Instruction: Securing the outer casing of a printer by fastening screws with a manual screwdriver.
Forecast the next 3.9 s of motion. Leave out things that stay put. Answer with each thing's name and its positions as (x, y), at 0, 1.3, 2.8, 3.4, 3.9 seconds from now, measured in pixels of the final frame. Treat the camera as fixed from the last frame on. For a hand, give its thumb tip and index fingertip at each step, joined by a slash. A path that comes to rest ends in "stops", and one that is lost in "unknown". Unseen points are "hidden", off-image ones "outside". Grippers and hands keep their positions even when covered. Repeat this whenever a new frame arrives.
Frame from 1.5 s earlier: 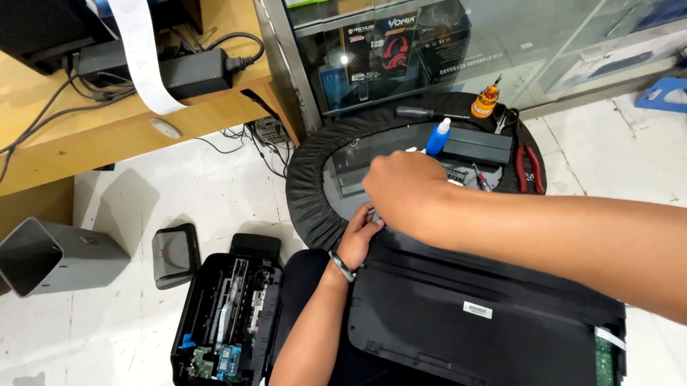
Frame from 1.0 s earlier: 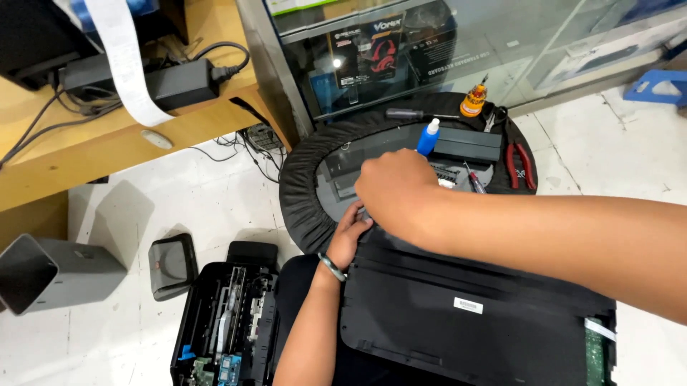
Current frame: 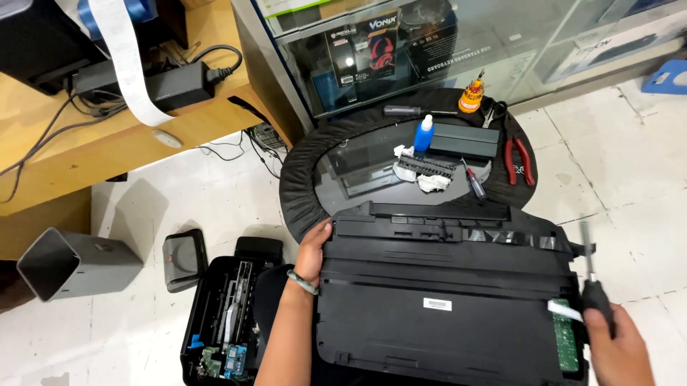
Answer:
black printer casing panel: (447, 295) (366, 251) (359, 236) (361, 221) (363, 218)
black-handled screwdriver: (594, 287) (476, 187) (440, 178) (459, 173) (462, 198)
left hand: (329, 223)/(340, 215) (265, 217)/(268, 216) (260, 211)/(264, 208) (270, 191)/(272, 187) (257, 191)/(272, 197)
right hand: (591, 310)/(592, 308) (464, 200)/(487, 196) (450, 191)/(461, 181) (460, 191)/(471, 185) (459, 216)/(468, 213)

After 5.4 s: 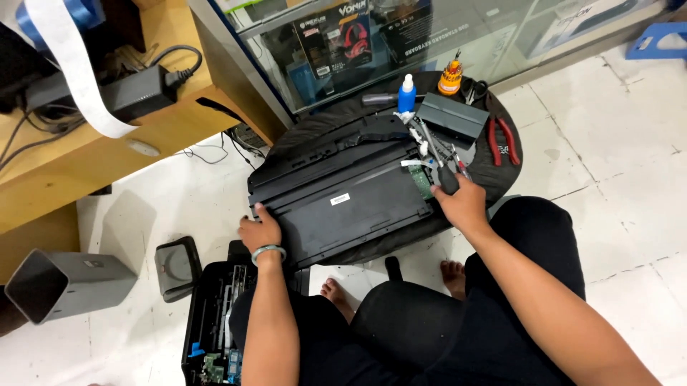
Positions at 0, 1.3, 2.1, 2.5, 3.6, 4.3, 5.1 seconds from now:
black-handled screwdriver: (443, 172) (376, 230) (358, 184) (358, 183) (385, 189) stops
left hand: (258, 207)/(247, 220) (379, 242)/(390, 229) (356, 186)/(368, 181) (356, 187)/(367, 185) (385, 192)/(393, 191) stops
right hand: (433, 186)/(444, 185) (418, 263)/(411, 248) (507, 152)/(510, 148) (506, 150)/(510, 147) (417, 145)/(415, 146) (419, 149)/(419, 151) (419, 152)/(418, 153)

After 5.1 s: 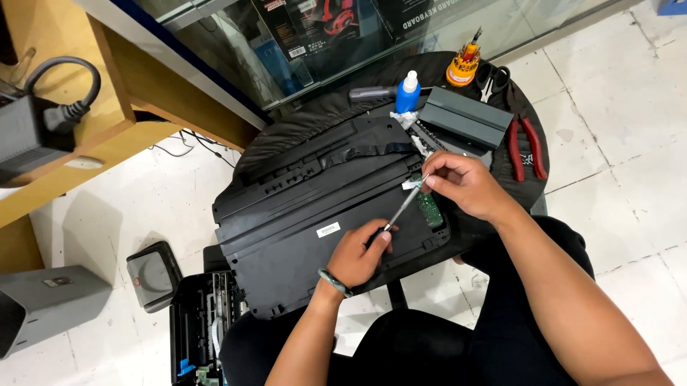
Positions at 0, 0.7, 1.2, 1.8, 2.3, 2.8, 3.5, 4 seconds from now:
black-handled screwdriver: (384, 228) (383, 229) (384, 230) (345, 223) (347, 225) (375, 231) (469, 129) (452, 138)
small metal screw: (426, 177) (425, 177) (429, 179) (326, 163) (297, 161) (323, 163) hidden hidden
left hand: (385, 233)/(396, 231) (385, 234)/(395, 232) (387, 233)/(394, 231) (340, 224)/(357, 218) (337, 221)/(350, 218) (359, 237)/(396, 214) (391, 238)/(394, 221) (392, 233)/(395, 218)
right hand: (425, 180)/(424, 180) (426, 179)/(420, 178) (427, 183)/(421, 182) (416, 199)/(413, 197) (370, 288)/(363, 250) (402, 280)/(396, 255) (466, 138)/(490, 87) (447, 150)/(464, 110)

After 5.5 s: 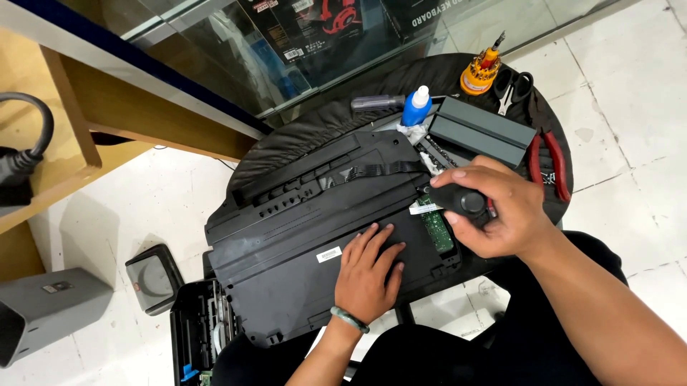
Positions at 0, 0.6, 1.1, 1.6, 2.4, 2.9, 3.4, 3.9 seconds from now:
black-handled screwdriver: (455, 199) (450, 201) (443, 202) (442, 209) (436, 187) (434, 182) (480, 200) (491, 186)
left hand: (399, 263)/(402, 247) (399, 265)/(402, 248) (399, 266)/(402, 245) (410, 218)/(407, 181) (428, 195)/(435, 168) (423, 186)/(419, 166) (430, 193)/(433, 169) (407, 203)/(411, 184)
right hand: (449, 210)/(454, 177) (447, 208)/(450, 189) (427, 209)/(434, 177) (450, 200)/(426, 183) (452, 212)/(432, 212) (441, 213)/(437, 200) (471, 196)/(463, 165) (482, 185)/(478, 152)

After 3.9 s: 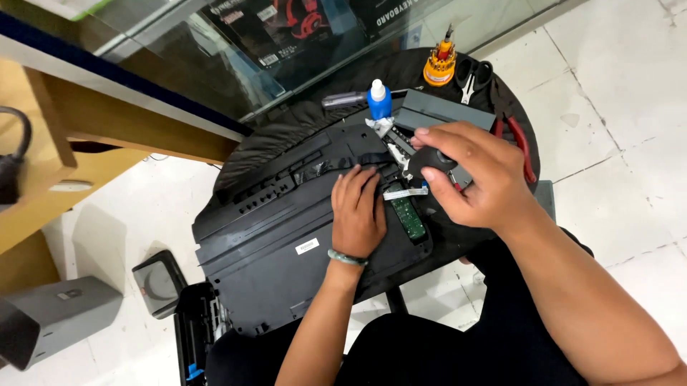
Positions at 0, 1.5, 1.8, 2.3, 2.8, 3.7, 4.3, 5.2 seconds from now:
black-handled screwdriver: (426, 164) (434, 130) (427, 133) (429, 136) (426, 140) (425, 142) stops
left hand: (378, 192)/(378, 173) (383, 190)/(377, 186) (386, 192)/(378, 185) (389, 193)/(377, 177) (398, 192)/(379, 172) (392, 189)/(380, 177) (393, 190)/(380, 176) (387, 188)/(380, 178)
right hand: (419, 164)/(411, 133) (453, 120)/(467, 89) (443, 126)/(456, 94) (440, 130)/(451, 102) (435, 138)/(444, 107) (433, 137)/(441, 107) (434, 136)/(445, 107) (434, 145)/(442, 114)

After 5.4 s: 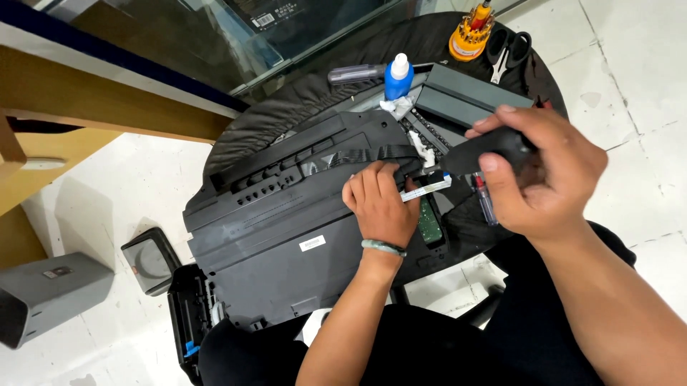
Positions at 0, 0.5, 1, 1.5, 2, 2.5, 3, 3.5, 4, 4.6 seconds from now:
black-handled screwdriver: (472, 154) (462, 154) (445, 164) (415, 153) hidden hidden hidden hidden hidden hidden
left hand: (402, 183)/(395, 173) (402, 183)/(396, 171) (404, 182)/(396, 171) (398, 200)/(396, 176) (395, 183)/(394, 171) (396, 182)/(395, 181) (402, 179)/(395, 178) (403, 181)/(395, 179) (397, 185)/(396, 176) (398, 181)/(395, 173)
right hand: (487, 153)/(501, 112) (469, 151)/(481, 112) (444, 171)/(453, 136) (420, 182)/(427, 180) (433, 189)/(424, 198) (425, 190)/(437, 207) (410, 184)/(430, 191) (412, 164)/(428, 171) (430, 191)/(449, 213) (421, 187)/(440, 215)

